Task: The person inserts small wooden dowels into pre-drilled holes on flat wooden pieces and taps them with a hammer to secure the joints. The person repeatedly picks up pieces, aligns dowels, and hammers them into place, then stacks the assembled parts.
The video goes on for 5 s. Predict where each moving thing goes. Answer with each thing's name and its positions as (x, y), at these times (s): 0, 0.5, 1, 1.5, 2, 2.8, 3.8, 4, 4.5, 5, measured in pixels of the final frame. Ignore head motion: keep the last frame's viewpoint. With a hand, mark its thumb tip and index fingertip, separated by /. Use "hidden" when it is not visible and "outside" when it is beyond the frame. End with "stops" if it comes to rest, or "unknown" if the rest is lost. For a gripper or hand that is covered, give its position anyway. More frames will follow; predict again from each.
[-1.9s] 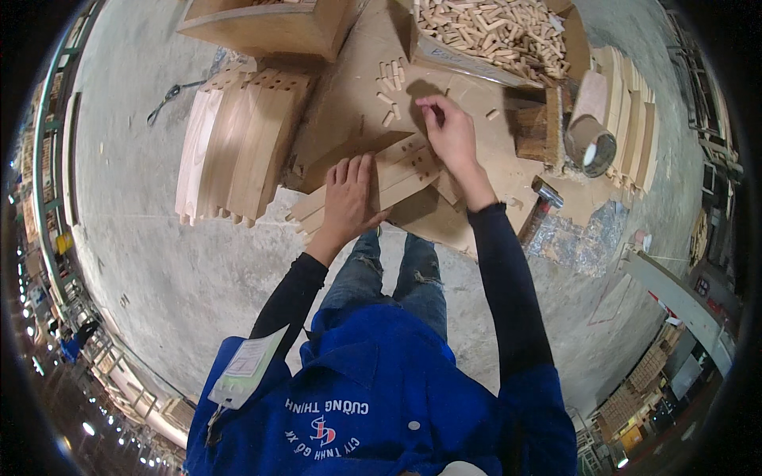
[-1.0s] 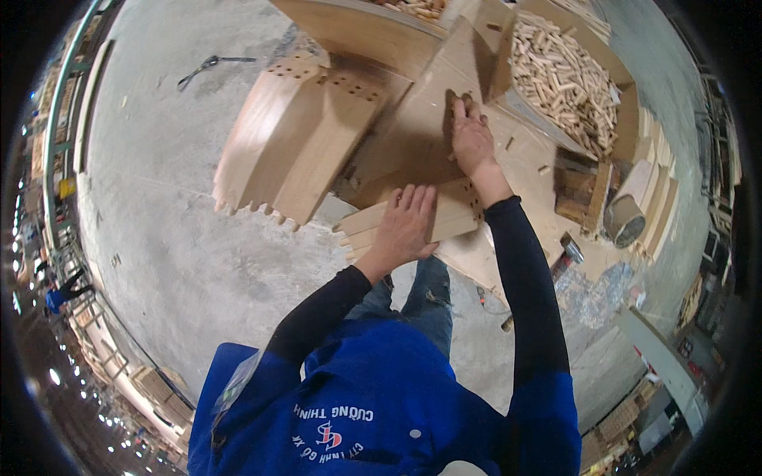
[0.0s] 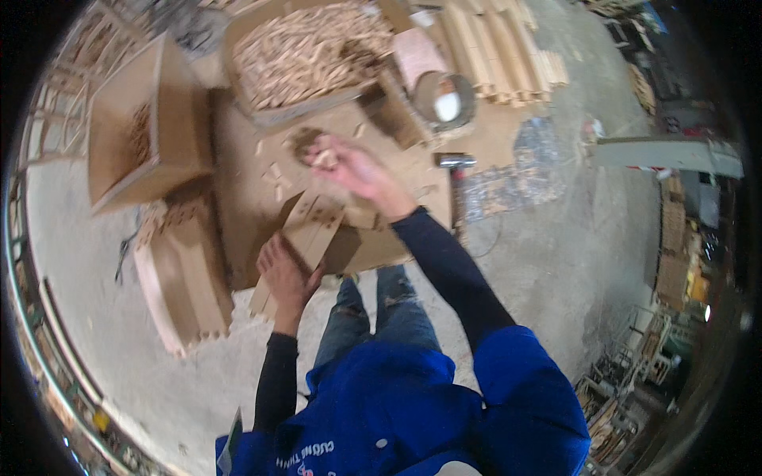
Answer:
handful of wooden dowels: (323, 157) (361, 183) (361, 198) (347, 209) (338, 215) (343, 187) (337, 195) (334, 199) (332, 200) (322, 188)
right hand: (331, 140)/(316, 139) (381, 163)/(347, 165) (354, 199)/(351, 196) (343, 213)/(348, 207) (343, 217)/(340, 211) (341, 190)/(338, 185) (334, 201)/(334, 196) (336, 202)/(332, 197) (336, 197)/(323, 188) (323, 188)/(324, 187)

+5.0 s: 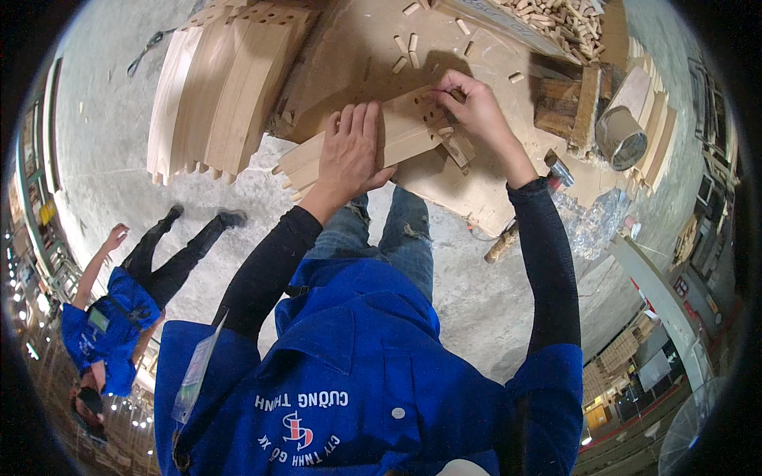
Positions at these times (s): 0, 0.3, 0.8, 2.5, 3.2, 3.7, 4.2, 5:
bundle of drilled wooden slats: (361, 142) (359, 144) (362, 141) (360, 139) (360, 134) (385, 117) (403, 146) (407, 151)
hammer with red-necked wooden handle: (548, 190) (548, 190) (548, 190) (548, 190) (548, 190) (548, 190) (540, 198) (578, 254)
small flat wooden block: (460, 149) (460, 149) (460, 149) (460, 149) (460, 149) (477, 138) (515, 109) (515, 109)
left hand: (391, 168)/(375, 104) (391, 169)/(375, 105) (394, 166)/(377, 104) (389, 161)/(374, 98) (395, 154)/(377, 96) (414, 139)/(402, 80) (419, 169)/(430, 117) (431, 176)/(434, 119)
right hand: (440, 93)/(440, 93) (432, 97)/(430, 84) (464, 105)/(459, 87) (485, 120)/(493, 122) (532, 153)/(542, 150) (469, 155)/(496, 142) (538, 170)/(558, 172) (576, 239)/(544, 231)

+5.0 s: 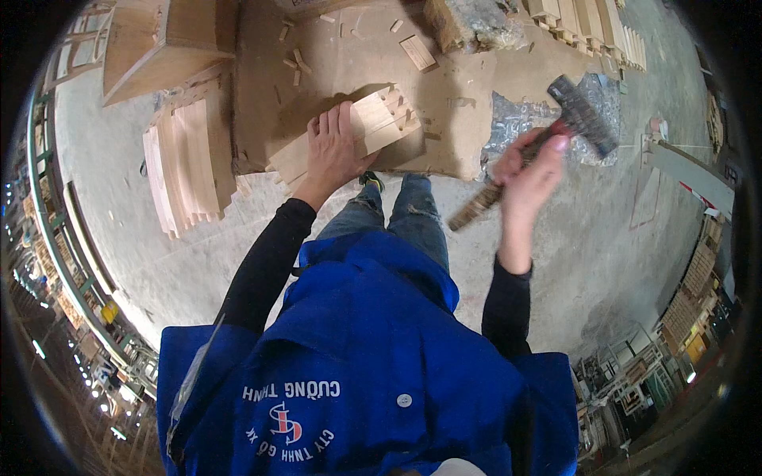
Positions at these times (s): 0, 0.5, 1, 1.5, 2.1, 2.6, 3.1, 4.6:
hammer with red-necked wooden handle: (538, 145) (462, 146) (434, 149) (449, 172) (499, 138) (488, 136) stops
left hand: (379, 150)/(349, 101) (374, 150)/(353, 101) (370, 158)/(355, 105) (369, 164)/(353, 107) (373, 157)/(354, 105) (373, 159)/(360, 105) (384, 160)/(373, 112) (372, 157)/(357, 105)
right hand: (531, 132)/(498, 144) (478, 128)/(468, 133) (441, 118)/(441, 128) (449, 146)/(444, 157) (487, 122)/(503, 113) outside outside outside

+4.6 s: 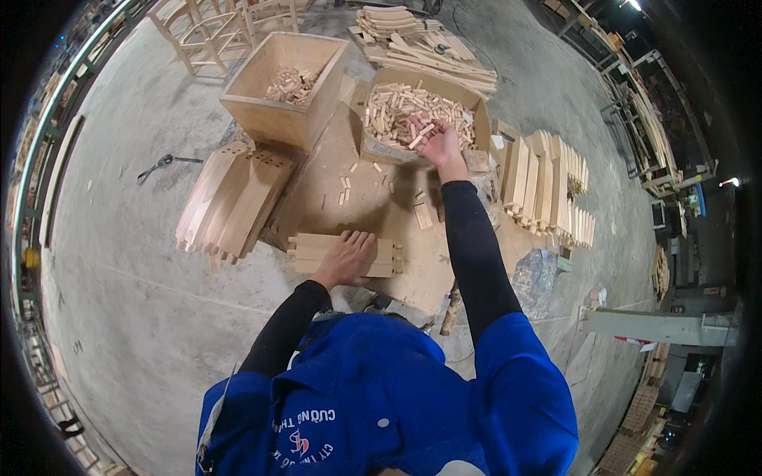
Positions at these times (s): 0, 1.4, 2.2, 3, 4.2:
handful of wooden dowels: (421, 133) (406, 270) (419, 259) (401, 270) (405, 255)
right hand: (435, 120)/(421, 113) (401, 271)/(407, 271) (411, 260)/(416, 260) (402, 276)/(402, 270) (400, 257)/(404, 252)

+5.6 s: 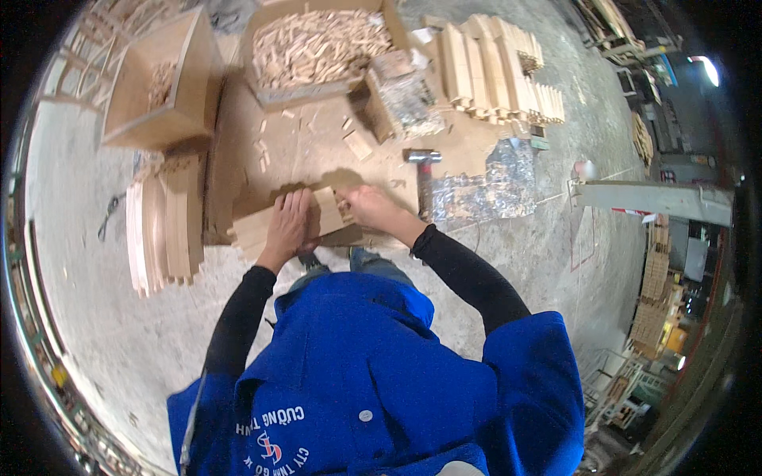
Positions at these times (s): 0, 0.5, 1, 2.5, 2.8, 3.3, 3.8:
hammer with red-necked wooden handle: (424, 188) (424, 188) (424, 188) (436, 246) (372, 255) (378, 236) (392, 217)
right hand: (349, 208)/(338, 193) (347, 188)/(349, 182) (345, 190)/(346, 188) (456, 224)/(429, 237) (378, 239)/(379, 243) (373, 219)/(376, 230) (402, 190)/(391, 208)

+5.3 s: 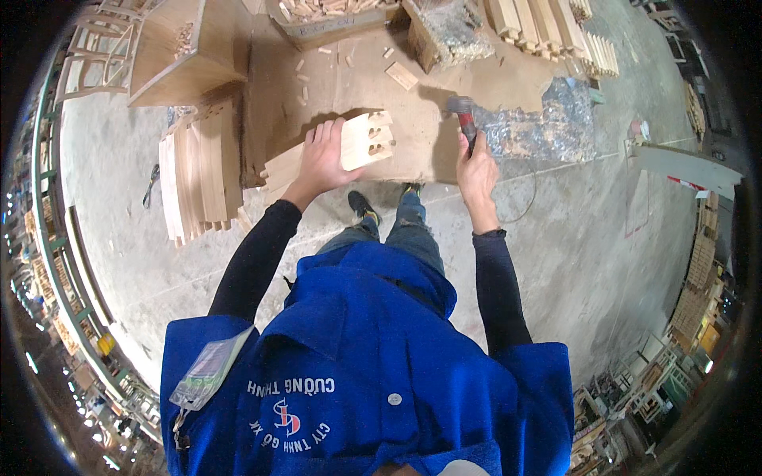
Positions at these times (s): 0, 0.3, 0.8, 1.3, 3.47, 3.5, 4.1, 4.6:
bundle of drilled wooden slats: (330, 155) (330, 147) (299, 141) (353, 132) (330, 110) (332, 111) (334, 96) (327, 148)
hammer with red-necked wooden handle: (472, 143) (481, 167) (481, 167) (481, 167) (481, 167) (481, 167) (481, 167) (456, 120)
small flat wooden block: (401, 75) (402, 73) (409, 14) outside (395, 3) (399, 6) (459, 14) (393, 90)
left hand: (362, 168)/(342, 119) (355, 179)/(320, 119) (338, 202)/(270, 102) (375, 218)/(330, 57) (387, 185)/outside (386, 183)/outside (365, 135)/(338, 37) (357, 163)/(339, 114)
right hand: (457, 141)/(470, 133) (417, 89)/(416, 70) (422, 32)/(421, 29) outside (469, 33)/outside (469, 34)/outside (469, 39)/(467, 31) (445, 117)/(456, 105)

